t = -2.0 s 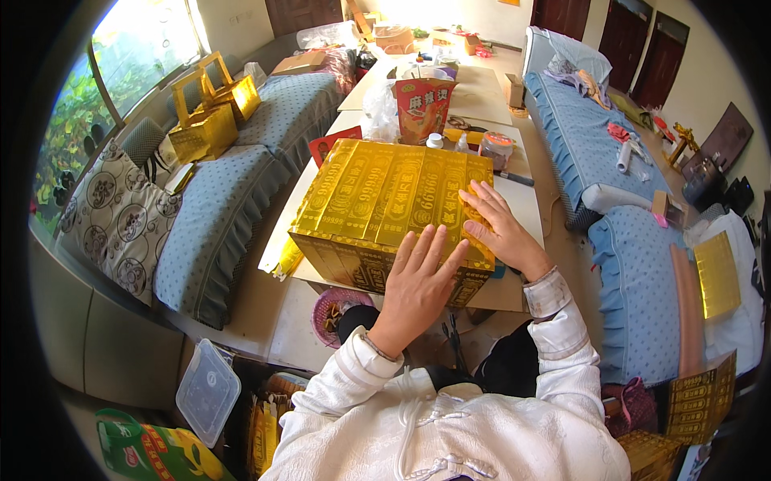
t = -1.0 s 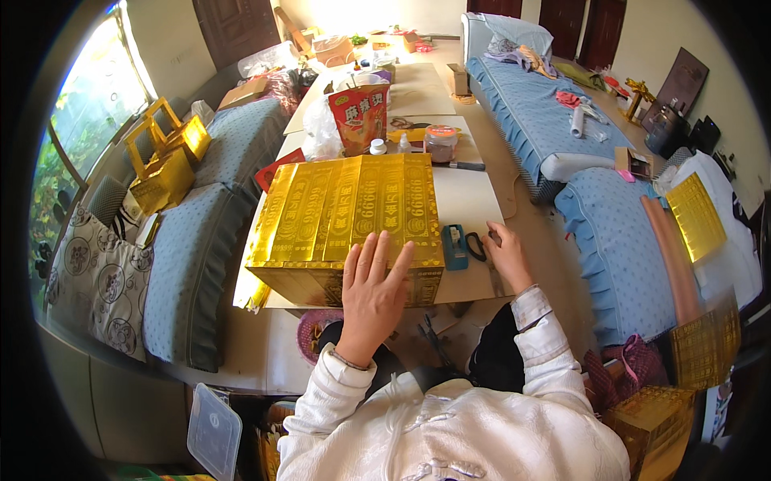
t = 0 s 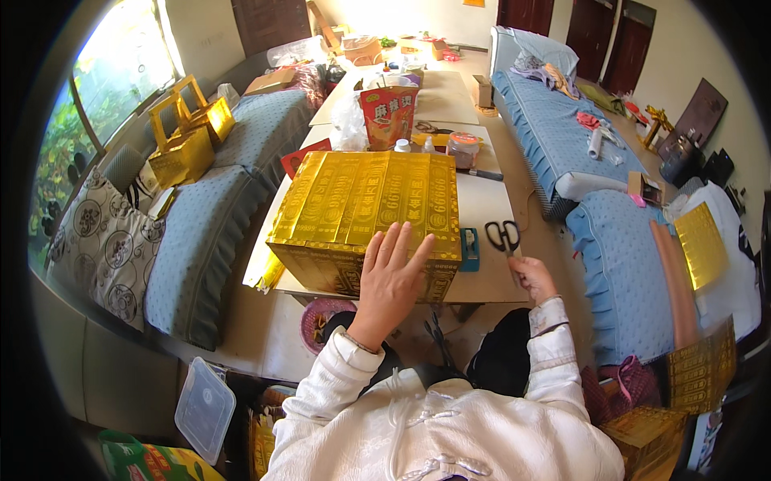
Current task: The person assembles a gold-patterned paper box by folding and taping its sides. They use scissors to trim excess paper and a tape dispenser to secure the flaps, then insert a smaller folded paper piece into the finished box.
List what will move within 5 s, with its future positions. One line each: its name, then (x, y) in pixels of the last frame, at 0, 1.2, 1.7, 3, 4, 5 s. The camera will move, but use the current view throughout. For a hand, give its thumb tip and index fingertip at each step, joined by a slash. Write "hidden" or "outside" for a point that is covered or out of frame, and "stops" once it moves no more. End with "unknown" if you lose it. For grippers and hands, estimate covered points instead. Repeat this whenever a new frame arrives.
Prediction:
black-handled scissors: (507, 247) (390, 199) stops
teal tape dispenser: (470, 249) (470, 249) (470, 249) (465, 248) (464, 249) (463, 263)
clear tape strip: hidden hidden hidden hidden (490, 304) (443, 269)
left hand: (417, 272)/(431, 235) (418, 271)/(431, 235) (431, 303)/(445, 280) (462, 268)/(475, 267) (466, 262)/(469, 266) (391, 235)/(386, 234)
right hand: (508, 258)/(511, 265) (440, 183)/(441, 179) (469, 268)/(486, 253) (471, 255)/(480, 255) (503, 340)/(502, 343) (501, 298)/(504, 300)

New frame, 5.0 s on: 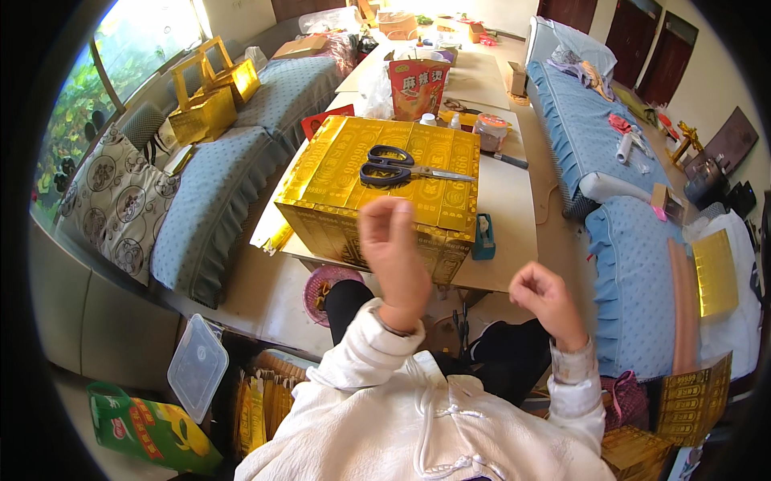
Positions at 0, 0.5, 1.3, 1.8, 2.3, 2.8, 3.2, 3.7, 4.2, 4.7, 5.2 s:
clear tape strip: (455, 249) (405, 215) (405, 217) (405, 217) (403, 219) (403, 220) (406, 222) (404, 223) (401, 225) (406, 228) hidden
left hand: (405, 207)/(400, 205) (341, 199)/(337, 201) (341, 201)/(337, 205) (341, 204)/(337, 208) (344, 206)/(337, 209) (344, 207)/(338, 210) (342, 210)/(334, 207) (369, 221)/(373, 194) (347, 223)/(348, 202) (341, 224)/(341, 201) (356, 239)/(333, 207)
right hand: (511, 289)/(514, 292) (474, 230)/(477, 221) (472, 227)/(481, 225) (473, 229)/(482, 227) (472, 231)/(485, 228) (472, 232)/(486, 230) (472, 232)/(485, 236) (429, 255)/(435, 204) (453, 267)/(450, 229) (459, 267)/(478, 232) (464, 252)/(472, 219)

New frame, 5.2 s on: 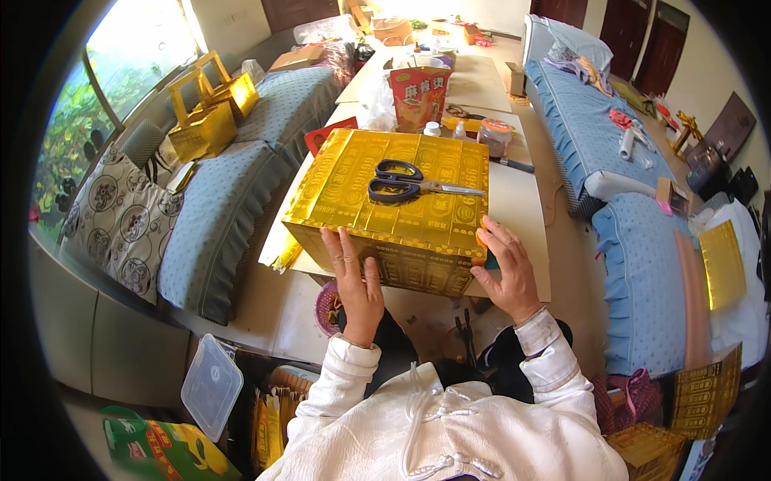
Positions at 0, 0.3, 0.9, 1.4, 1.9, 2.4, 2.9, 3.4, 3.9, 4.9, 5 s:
gold-patterned paper box: (389, 208) (398, 209) (395, 198) (395, 203) (401, 204) (398, 201) (398, 202) (404, 202) (402, 200) (400, 207) (400, 207)
black-handled scissors: (418, 185) (418, 185) (418, 185) (418, 185) (418, 185) (379, 190) (371, 190) (378, 184) stops
teal tape dispenser: (492, 259) (492, 259) (492, 259) (492, 259) (492, 259) (492, 259) (492, 259) (492, 259) (492, 259) (491, 242) (489, 241)
left hand: (366, 257)/(342, 226) (368, 251)/(343, 219) (349, 237)/(333, 214) (369, 264)/(345, 233) (325, 258)/(322, 227) (367, 276)/(370, 248) (370, 275)/(375, 248) (367, 277)/(371, 248) (366, 280)/(368, 252) (493, 265)/(504, 267) (492, 261)/(503, 264)
right hand: (476, 265)/(482, 232) (469, 282)/(477, 244) (431, 292)/(425, 262) (485, 198)/(490, 182) (489, 209)/(485, 194) (378, 218)/(409, 202) (408, 211)/(422, 202) (427, 179)/(422, 169) (512, 199)/(510, 191) (493, 247)/(495, 248) (493, 247)/(494, 249)

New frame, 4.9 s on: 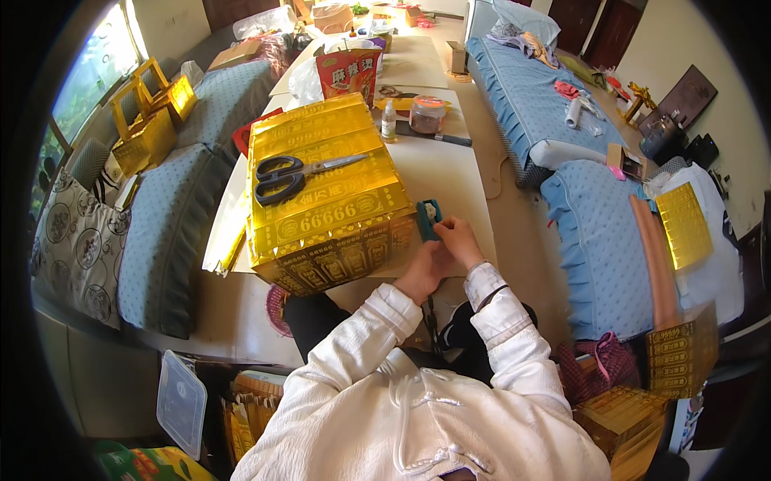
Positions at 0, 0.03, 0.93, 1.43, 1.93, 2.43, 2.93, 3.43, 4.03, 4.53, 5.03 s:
teal tape dispenser: (429, 220) (427, 219) (426, 219) (432, 222) (413, 232) stops
clear tape strip: hidden hidden (451, 282) (457, 284) (451, 254) (333, 242) (330, 230) stops
left hand: (434, 243)/(447, 244) (433, 239)/(446, 241) (430, 234)/(436, 240) (439, 239)/(442, 241) (407, 224)/(399, 219) (262, 255)/(257, 260) stops
right hand: (433, 225)/(436, 226) (432, 224)/(434, 226) (465, 315)/(465, 320) (468, 319)/(469, 324) (482, 295)/(484, 295) (412, 235)/(414, 235) (395, 204)/(398, 195) (392, 206)/(400, 197) stops

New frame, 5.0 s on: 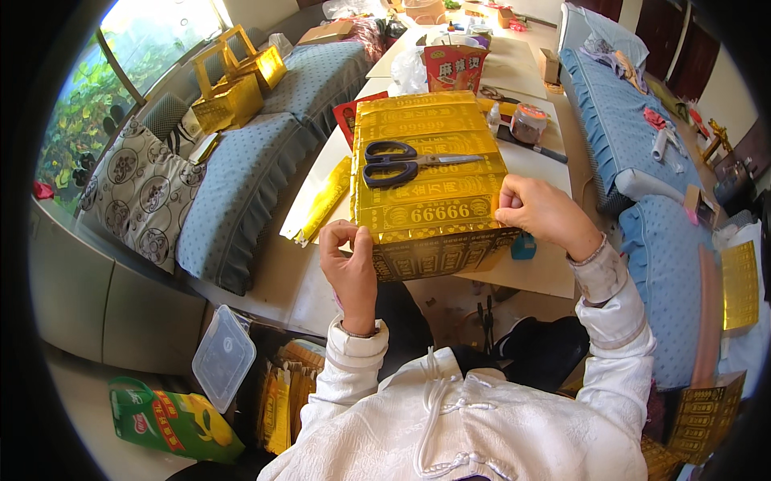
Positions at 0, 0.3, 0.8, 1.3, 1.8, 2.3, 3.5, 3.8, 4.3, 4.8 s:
gold-patterned paper box: (431, 188) (431, 188) (431, 188) (431, 188) (432, 187) (428, 186) (432, 174) (427, 171) (432, 178) (432, 178)
left hand: (363, 231)/(357, 239) (363, 231)/(356, 239) (360, 234)/(349, 236) (393, 244)/(391, 211) (371, 259)/(363, 236) (353, 242)/(344, 221) (405, 253)/(408, 228) (389, 252)/(392, 231) (466, 293)/(469, 280) (513, 254)/(521, 261)
right hand: (500, 215)/(511, 210) (499, 214)/(512, 209) (501, 220)/(514, 213) (428, 272)/(420, 215) (488, 264)/(497, 219) (505, 244)/(524, 209) (492, 216)/(472, 190) (527, 233)/(538, 210) (510, 249)/(530, 233) (523, 236)/(526, 240)

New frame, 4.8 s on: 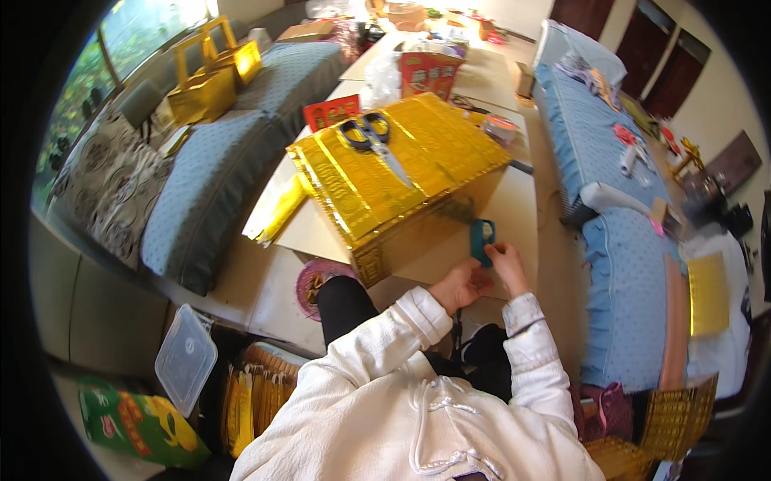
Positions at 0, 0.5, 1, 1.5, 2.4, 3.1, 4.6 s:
clear tape strip: hidden (488, 263) (488, 304) (498, 302) (392, 251) (398, 213) (397, 220)
left hand: (475, 262)/(483, 268) (471, 252)/(481, 261) (476, 252)/(480, 259) (492, 249)/(491, 248) (308, 243)/(303, 243) (330, 248)/(326, 253) (330, 254)/(328, 257)
right hand: (486, 244)/(489, 248) (491, 275)/(489, 280) (489, 348)/(488, 352) (496, 349)/(499, 352) (469, 250)/(476, 247) (458, 184)/(455, 175) (455, 185)/(461, 175)

